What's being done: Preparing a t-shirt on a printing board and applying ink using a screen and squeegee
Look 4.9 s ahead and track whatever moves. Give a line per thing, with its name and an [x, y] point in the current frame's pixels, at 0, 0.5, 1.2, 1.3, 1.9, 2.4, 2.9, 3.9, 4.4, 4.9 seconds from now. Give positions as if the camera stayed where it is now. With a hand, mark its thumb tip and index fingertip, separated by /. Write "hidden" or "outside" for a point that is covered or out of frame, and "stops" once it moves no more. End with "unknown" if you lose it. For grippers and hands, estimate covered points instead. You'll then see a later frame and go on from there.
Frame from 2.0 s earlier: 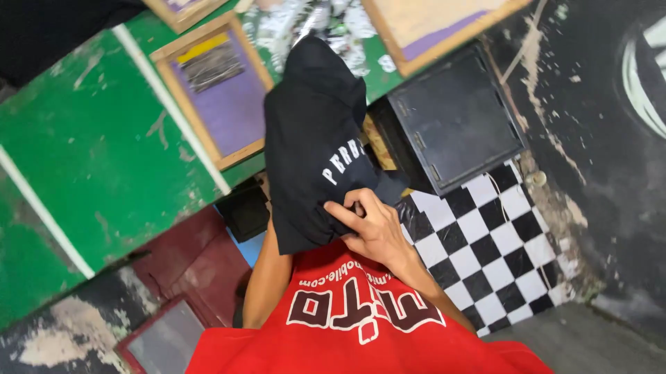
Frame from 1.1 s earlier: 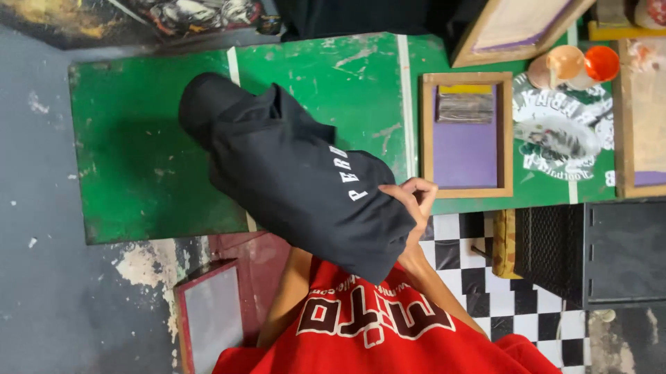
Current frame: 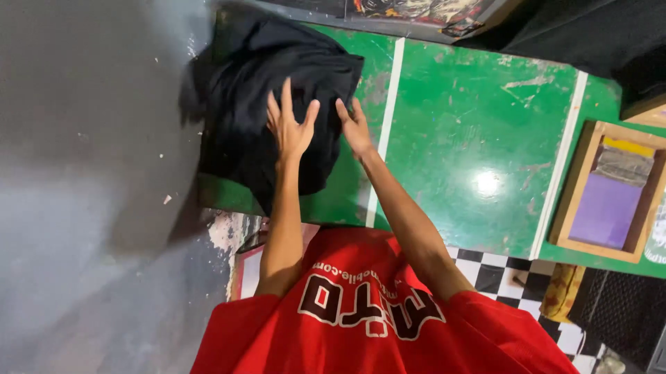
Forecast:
pile of black t-shirts: [273, 104] [271, 78] stops
black t-shirt: hidden hidden [370, 131] [398, 132] [511, 168] [564, 188] [581, 176] stops
left hand: [317, 109]/[292, 90] [302, 141]/[297, 138] [313, 131]/[313, 131] [326, 128]/[321, 125] [451, 141]/[446, 144] [493, 164]/[487, 164] [583, 106]/[577, 97] [601, 181]/[611, 156] [616, 185]/[624, 153] [620, 132]/[628, 117]
right hand: [342, 105]/[343, 100] [308, 106]/[317, 106] [380, 114]/[358, 114] [405, 126]/[380, 121] [542, 176]/[513, 155] [523, 172]/[538, 153] [571, 165]/[574, 180] [591, 174]/[594, 169] [580, 183]/[579, 179] [570, 190]/[588, 194]

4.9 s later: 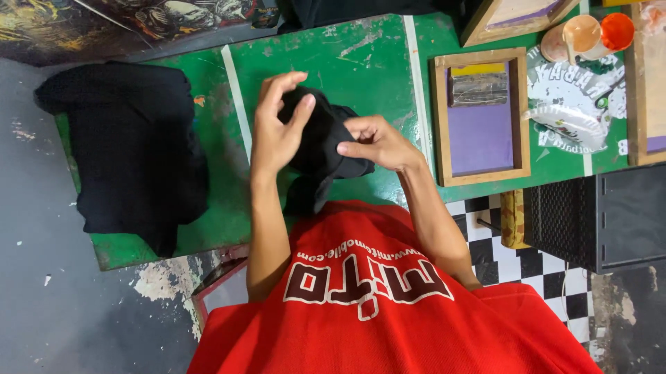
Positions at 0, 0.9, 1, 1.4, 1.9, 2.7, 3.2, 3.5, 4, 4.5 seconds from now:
black t-shirt: [321, 140] [330, 129] [328, 125] [338, 142] [339, 127] [337, 128] [332, 132] [326, 131] [342, 135] [343, 133]
left hand: [309, 99]/[309, 84] [317, 144]/[310, 131] [320, 138]/[311, 132] [315, 136]/[320, 125] [290, 137]/[295, 122] [299, 152]/[297, 137] [278, 161]/[274, 141] [272, 145]/[251, 129] [295, 159]/[294, 155] [307, 151]/[311, 149]
right hand: [332, 156]/[345, 154] [359, 101]/[370, 103] [363, 93]/[377, 89] [337, 180]/[328, 187] [367, 115]/[345, 125] [336, 129]/[353, 124] [372, 122]/[375, 120] [381, 129]/[375, 114] [372, 140]/[378, 151] [342, 129]/[346, 129]

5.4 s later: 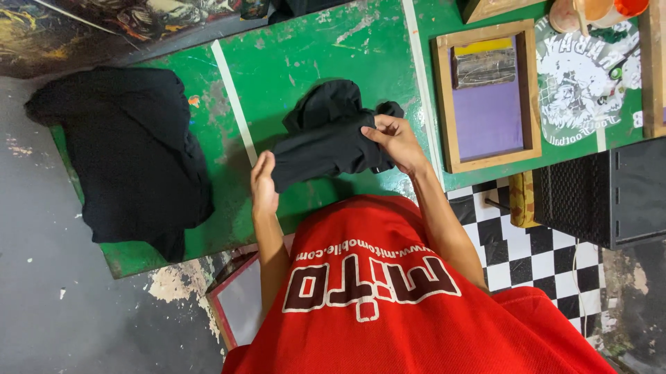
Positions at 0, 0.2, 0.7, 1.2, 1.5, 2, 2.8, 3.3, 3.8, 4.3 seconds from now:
black t-shirt: [331, 133] [338, 129] [340, 117] [337, 120] [337, 121] [347, 127] [341, 124] [338, 125] [333, 122] [329, 122]
left hand: [267, 153]/[268, 145] [293, 154]/[284, 143] [345, 159]/[343, 150] [325, 139]/[330, 137] [325, 147]/[316, 159] [309, 138]/[312, 133] [324, 139]/[314, 123] [328, 143]/[320, 110] [298, 124]/[303, 124] [300, 123]/[286, 94]
right hand: [367, 128]/[368, 125] [365, 130]/[363, 136] [341, 149]/[341, 144] [331, 154]/[334, 142] [339, 141]/[339, 136] [380, 104]/[375, 98] [366, 107]/[364, 100] [342, 120]/[347, 120] [344, 144]/[345, 145] [346, 143]/[343, 139]

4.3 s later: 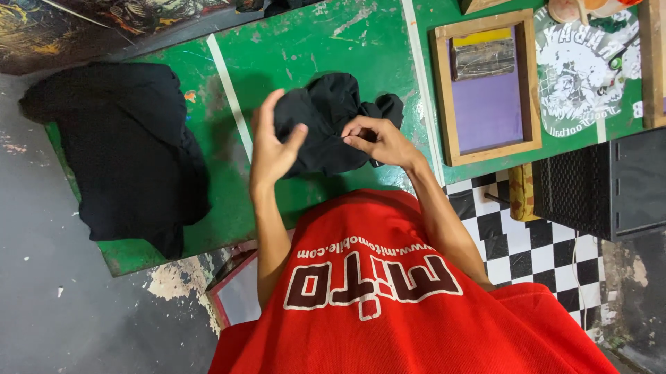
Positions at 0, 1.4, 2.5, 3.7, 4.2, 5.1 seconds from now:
black t-shirt: [328, 123] [341, 128] [349, 131] stops
left hand: [298, 124]/[284, 95] [310, 155]/[330, 140] [322, 147]/[323, 148] [335, 140]/[332, 138] [332, 141]/[331, 142] [321, 132]/[318, 117]
right hand: [345, 143]/[342, 139] [335, 138]/[323, 110] [366, 112]/[364, 107] [363, 103]/[364, 93] [325, 143]/[322, 108] [330, 136]/[333, 142]

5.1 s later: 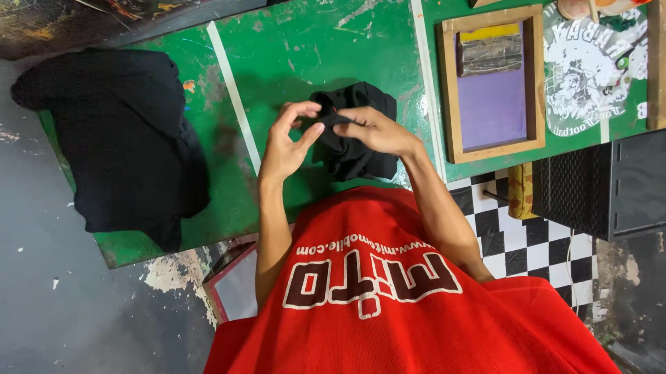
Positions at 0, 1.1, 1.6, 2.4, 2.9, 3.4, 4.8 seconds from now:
black t-shirt: [356, 131] [352, 118] [351, 124] [338, 121] [343, 116] [351, 111] [342, 107]
left hand: [324, 129]/[321, 112] [340, 129]/[318, 106] [312, 125]/[307, 124] [337, 162]/[328, 133] [318, 146]/[311, 134] [326, 152]/[313, 121] [276, 146]/[284, 126]
right hand: [332, 133]/[335, 138] [368, 134]/[360, 109] [386, 107]/[383, 94] [374, 109]/[344, 160] [366, 107]/[369, 86] [325, 140]/[341, 123] [382, 134]/[379, 117]

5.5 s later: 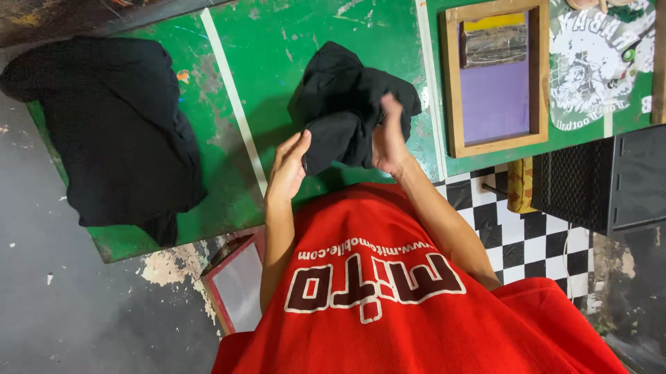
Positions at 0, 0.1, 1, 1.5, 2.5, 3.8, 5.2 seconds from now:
black t-shirt: [349, 106] [349, 106] [350, 111] [348, 107] [351, 99] [336, 103] [329, 118]
left hand: [310, 127]/[305, 131] [312, 132]/[311, 134] [306, 141]/[296, 124] [328, 139]/[331, 133] [325, 123]/[334, 127] [256, 107]/[284, 90] [273, 95]/[316, 86]
right hand: [383, 104]/[348, 110] [344, 123]/[347, 108] [368, 119]/[368, 129] [353, 132]/[354, 136] [372, 94]/[358, 101] [345, 148]/[349, 122] [340, 170]/[348, 105]

